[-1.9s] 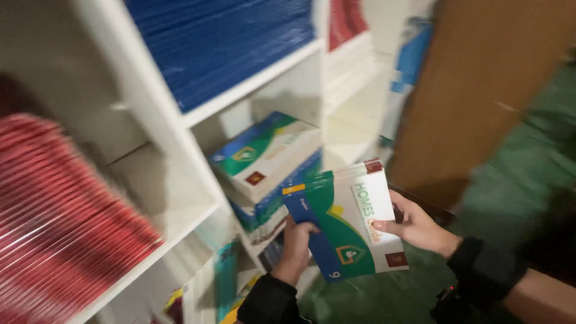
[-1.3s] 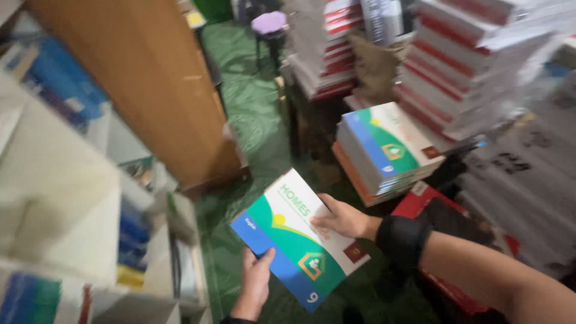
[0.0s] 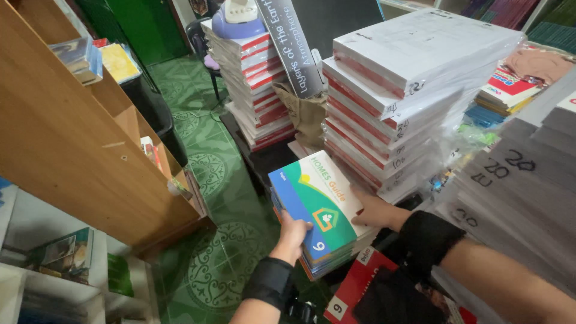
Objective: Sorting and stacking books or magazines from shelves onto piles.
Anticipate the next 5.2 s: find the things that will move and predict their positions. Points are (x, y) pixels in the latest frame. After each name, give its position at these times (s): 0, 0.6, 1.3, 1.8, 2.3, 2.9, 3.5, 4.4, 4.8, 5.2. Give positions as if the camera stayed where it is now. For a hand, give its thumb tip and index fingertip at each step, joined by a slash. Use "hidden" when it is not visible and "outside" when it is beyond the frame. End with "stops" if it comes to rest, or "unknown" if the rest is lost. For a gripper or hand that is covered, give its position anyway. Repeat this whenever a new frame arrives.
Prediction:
bundle of HOMES Guide 9 books: (317, 205) (312, 211) (289, 251) stops
left hand: (310, 224)/(292, 206) (295, 221)/(286, 203) outside/(113, 316) outside outside outside outside outside outside outside
right hand: (353, 223)/(353, 187) (330, 219)/(325, 191) (200, 302)/(185, 278) outside outside outside outside outside outside outside

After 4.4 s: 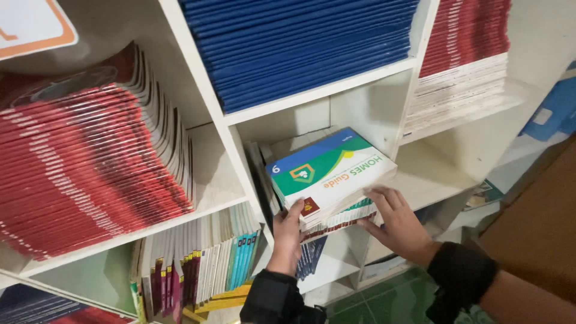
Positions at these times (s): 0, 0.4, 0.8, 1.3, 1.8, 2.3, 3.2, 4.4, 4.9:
bundle of HOMES Guide 9 books: (331, 177) (324, 188) (328, 195) (339, 205) (338, 207) (338, 208) (355, 232) outside outside
left hand: (300, 201)/(298, 204) (308, 227)/(308, 225) (305, 235)/(268, 224) (312, 208)/(287, 197) (295, 202)/(284, 210) (299, 205)/(286, 213) (317, 221)/(315, 234) outside outside
right hand: (362, 227)/(367, 194) (351, 203)/(340, 207) (349, 205)/(340, 206) (358, 209)/(351, 208) (361, 211)/(353, 210) (362, 207)/(356, 210) (383, 221)/(373, 217) outside unknown

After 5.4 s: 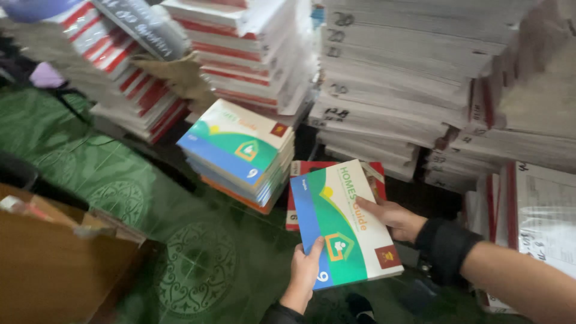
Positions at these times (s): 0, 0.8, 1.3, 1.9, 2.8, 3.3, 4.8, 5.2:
bundle of HOMES Guide 9 books: (346, 225) (358, 202) (353, 203) (355, 202) (355, 200) (348, 199) (328, 210) (334, 206)
dark cloth: hidden hidden hidden hidden hidden hidden (353, 145) (350, 164)
left hand: (320, 239)/(318, 244) (332, 208)/(330, 205) (331, 203)/(329, 200) (333, 206)/(334, 201) (337, 198)/(338, 194) (325, 216)/(320, 217) (325, 229)/(324, 240) (342, 219)/(340, 222)
right hand: (358, 201)/(351, 212) (378, 196)/(371, 200) (379, 198)/(385, 209) (379, 200)/(384, 209) (381, 197)/(371, 204) (363, 179)/(358, 190) (373, 141)/(365, 136) (364, 168)/(356, 160)

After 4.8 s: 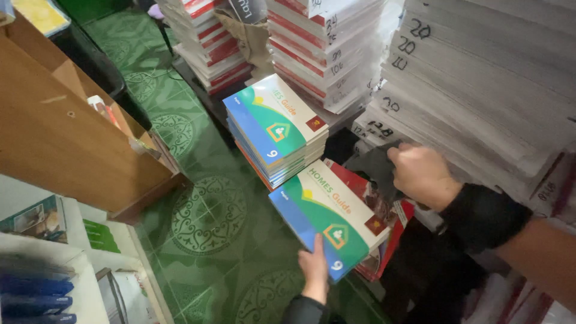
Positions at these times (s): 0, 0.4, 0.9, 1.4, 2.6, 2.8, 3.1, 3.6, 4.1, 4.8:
bundle of HOMES Guide 9 books: (328, 219) (334, 217) (353, 200) stops
dark cloth: (376, 167) (371, 185) (340, 154) hidden hidden hidden hidden hidden hidden hidden
left hand: (319, 235)/(314, 245) (337, 233)/(336, 235) (307, 224)/(292, 218) (183, 248)/(168, 242) outside outside outside outside outside outside
right hand: (399, 171)/(393, 163) (383, 195)/(379, 184) (342, 193)/(338, 178) (211, 224)/(204, 211) outside outside outside outside outside outside

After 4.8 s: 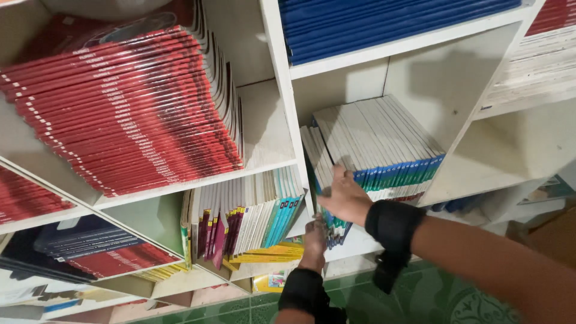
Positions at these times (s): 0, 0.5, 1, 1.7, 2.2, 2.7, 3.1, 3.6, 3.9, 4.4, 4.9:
bundle of HOMES Guide 9 books: (324, 180) (330, 203) (337, 212) (431, 253) outside outside outside hidden outside outside outside
left hand: (317, 216)/(322, 216) (314, 214)/(330, 213) (321, 218)/(342, 217) (391, 253)/(394, 253) (460, 316)/(462, 313) outside outside outside outside outside outside
right hand: (320, 200)/(338, 167) (340, 228)/(347, 178) (342, 226)/(348, 196) (468, 279)/(455, 244) outside outside outside unknown

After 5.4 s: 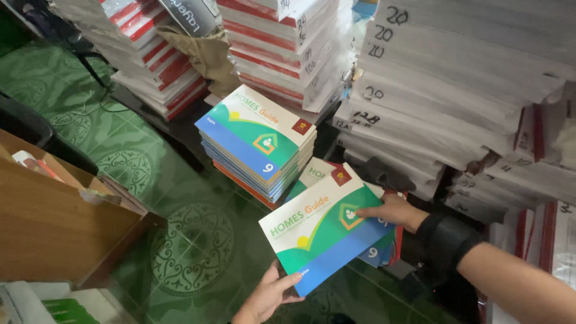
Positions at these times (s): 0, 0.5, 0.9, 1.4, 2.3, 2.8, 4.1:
bundle of HOMES Guide 9 books: (328, 228) (350, 216) (351, 211) (344, 203) (326, 210) hidden hidden
left hand: (298, 274)/(294, 257) (301, 231)/(291, 214) (291, 207)/(291, 219) (283, 184)/(302, 188) (191, 317)/(186, 307) outside outside
right hand: (358, 213)/(366, 204) (383, 225)/(381, 235) (382, 226)/(391, 231) (372, 222)/(382, 230) (252, 287)/(256, 270) outside outside

